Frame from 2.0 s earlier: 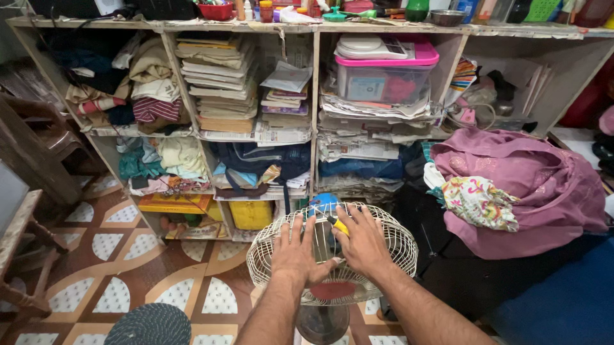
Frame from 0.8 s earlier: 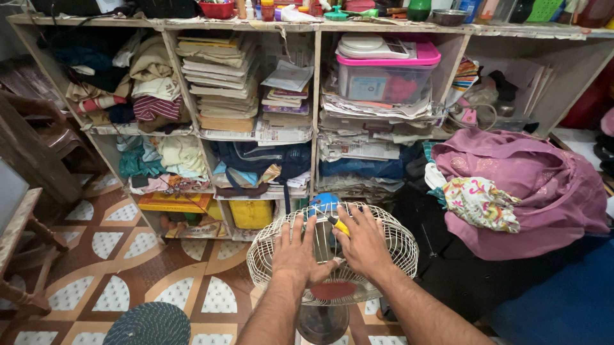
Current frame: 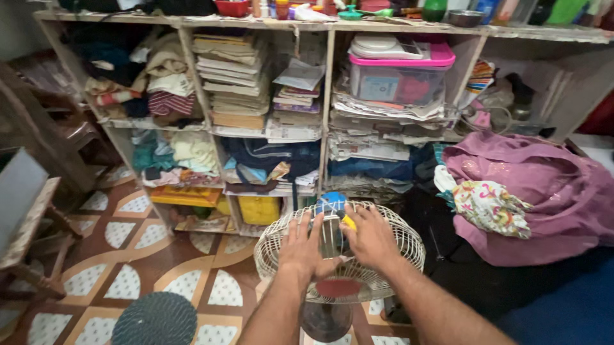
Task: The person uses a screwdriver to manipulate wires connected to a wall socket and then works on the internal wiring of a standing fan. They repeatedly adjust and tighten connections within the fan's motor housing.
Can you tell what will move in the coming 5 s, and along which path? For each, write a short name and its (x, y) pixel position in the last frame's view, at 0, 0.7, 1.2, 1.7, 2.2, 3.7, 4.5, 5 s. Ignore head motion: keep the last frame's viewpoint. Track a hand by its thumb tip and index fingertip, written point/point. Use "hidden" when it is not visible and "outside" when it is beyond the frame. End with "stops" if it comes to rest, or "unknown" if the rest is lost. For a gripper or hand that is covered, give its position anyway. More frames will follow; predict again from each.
yellow-handled screwdriver: (346, 219) (273, 164) (169, 63) (90, 11) outside outside outside outside
red and black power cord with white plug: hidden hidden hidden hidden (86, 75) (86, 75) (160, 13) (131, 1)
left hand: (342, 261)/(318, 213) (245, 217)/(226, 179) (147, 101)/(122, 74) (86, 50)/(60, 25) (48, 11)/outside outside outside outside
right hand: (341, 226)/(347, 203) (277, 175)/(283, 174) (171, 73)/(180, 70) (91, 17)/(100, 13) outside outside outside outside

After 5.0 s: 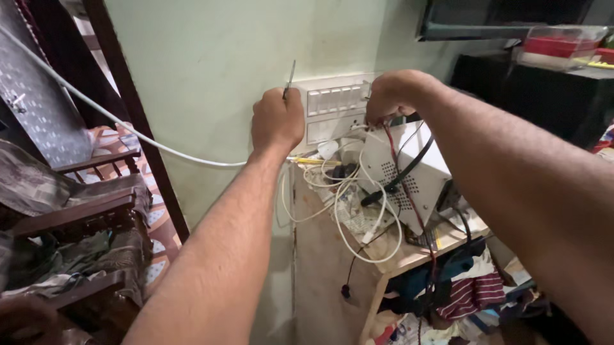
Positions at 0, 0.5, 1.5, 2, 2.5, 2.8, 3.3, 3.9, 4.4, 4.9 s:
yellow-handled screwdriver: (286, 93) (336, 110) (285, 126) (279, 131) (272, 115) (267, 108) (278, 104) (317, 68) (400, 128) (465, 175)
red and black power cord with white plug: (403, 182) (392, 187) (374, 203) (358, 204) (375, 219) (381, 219) (398, 225) (427, 218) (485, 240) (511, 286)
thick black power cable: (403, 174) (403, 174) (467, 183) (437, 175) (432, 180) (451, 175) (446, 129) (373, 135) stops
left hand: (291, 91)/(292, 109) (355, 121)/(352, 133) (301, 131)/(305, 133) (302, 128)/(301, 141) (288, 105)/(290, 128) (283, 103)/(285, 124) (297, 96)/(298, 114) (343, 60)/(339, 86) (471, 79)/(447, 95) (527, 148)/(486, 143)
right hand: (378, 122)/(388, 122) (370, 76)/(365, 93) (411, 137)/(403, 141) (417, 69)/(434, 62) (423, 109)/(431, 117) (452, 178)/(443, 157) (441, 77)/(440, 96) (402, 73)/(422, 88) (446, 130)/(426, 97) (530, 139)/(516, 144)

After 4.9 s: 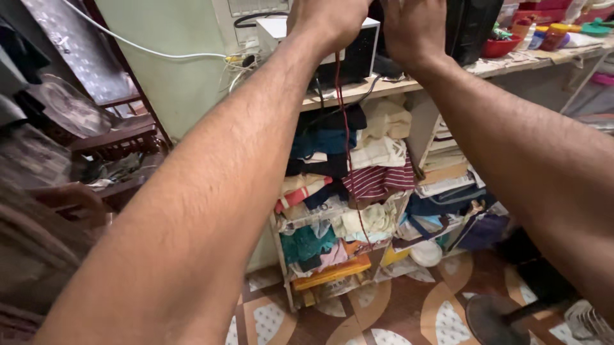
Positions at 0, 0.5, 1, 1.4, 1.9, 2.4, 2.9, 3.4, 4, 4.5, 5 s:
yellow-handled screwdriver: (330, 26) (385, 69) (392, 73) (436, 87) (438, 131) (507, 109) (522, 113) (558, 123) (560, 123) (556, 99) (593, 80)
red and black power cord with white plug: (342, 105) (406, 66) (382, 161) (471, 117) (499, 109) (530, 108) (546, 132) (579, 140) (579, 140) (564, 99) (594, 103)
left hand: outside (408, 82)/(396, 92) (408, 88)/(396, 92) (447, 97)/(428, 95) (451, 138)/(444, 143) (516, 122)/(509, 123) (535, 126)/(522, 132) (574, 137)/(548, 136) (582, 135)/(545, 133) (568, 108)/(544, 110) (603, 88)/(592, 85)
right hand: outside/(387, 3) (441, 25)/(448, 36) (459, 61)/(448, 66) (464, 102)/(465, 124) (507, 85)/(504, 88) (545, 85)/(522, 105) (548, 128)/(550, 136) (581, 145)/(588, 149) (575, 138)/(588, 143) (550, 103)/(551, 113) (585, 96)/(585, 111)

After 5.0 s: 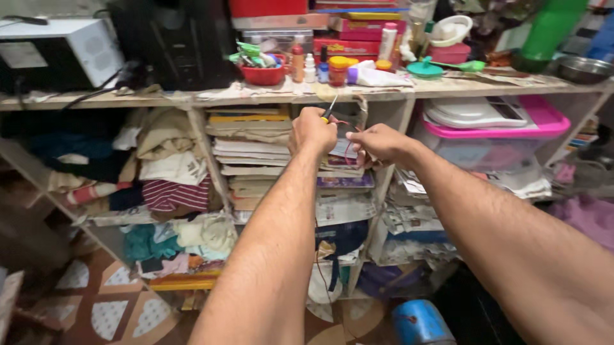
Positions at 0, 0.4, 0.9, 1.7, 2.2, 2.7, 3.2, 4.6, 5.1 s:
yellow-handled screwdriver: (327, 114) (368, 115) (374, 122) (369, 167) (414, 214) (439, 307) outside outside outside
standing fan with white cage and blue motor: (422, 324) (422, 324) (422, 324) (422, 324) (422, 324) (422, 324) (422, 324) (422, 324) outside
red and black power cord with white plug: (350, 142) (387, 145) (394, 145) (428, 173) (493, 247) (541, 323) outside outside outside
left hand: (335, 125)/(332, 120) (376, 122)/(365, 114) (385, 132)/(370, 121) (390, 178)/(370, 173) (435, 229)/(403, 212) (457, 323)/(418, 304) outside outside outside
right hand: (352, 134)/(358, 151) (382, 135)/(382, 150) (383, 143)/(383, 154) (420, 150)/(424, 158) (463, 205)/(462, 212) (488, 268)/(495, 272) outside/(488, 338) outside outside

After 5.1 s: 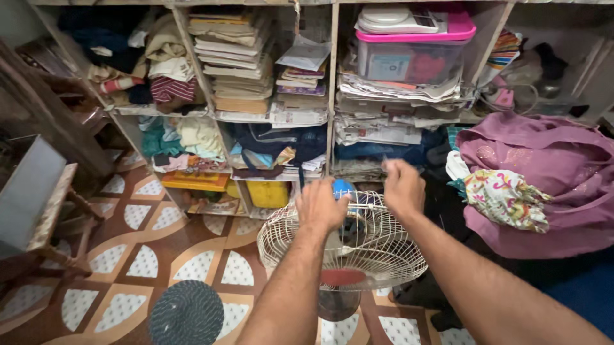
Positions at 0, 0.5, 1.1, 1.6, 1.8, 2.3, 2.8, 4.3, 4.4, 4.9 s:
yellow-handled screwdriver: (346, 198) (381, 206) (382, 202) (389, 204) (389, 203) (398, 203) (389, 200) (388, 201) (387, 199) (383, 197)
red and black power cord with white plug: (311, 239) (300, 286) stops
left hand: (349, 197)/(333, 180) (351, 192)/(337, 185) (346, 190)/(340, 179) (350, 192)/(339, 181) (358, 199)/(340, 183) (364, 203)/(342, 183) stops
right hand: (390, 165)/(386, 167) (386, 203)/(384, 199) (383, 207)/(380, 200) (391, 207)/(388, 199) (390, 205)/(390, 200) (400, 209)/(399, 203) (395, 207)/(390, 201) (385, 209)/(395, 199) (386, 207)/(394, 198) (384, 204)/(394, 196)

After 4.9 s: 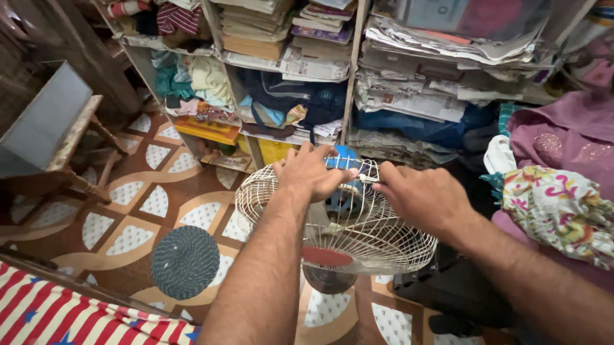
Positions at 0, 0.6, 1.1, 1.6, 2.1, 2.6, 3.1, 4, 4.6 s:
yellow-handled screwdriver: (379, 179) (377, 180) (381, 180) (379, 181) (370, 184) (366, 181) (370, 186) (407, 188) (384, 195)
left hand: (356, 177)/(334, 150) (357, 177)/(333, 152) (349, 179)/(330, 148) (370, 228)/(352, 176) (359, 227)/(346, 179) (355, 226)/(340, 179) (359, 229)/(337, 168) stops
right hand: (377, 188)/(394, 179) (377, 192)/(389, 177) (375, 186)/(387, 177) (372, 188)/(384, 178) (365, 188)/(378, 183) (363, 185)/(376, 176) (373, 198)/(387, 194) (390, 188)/(402, 187) (375, 200)/(392, 195)

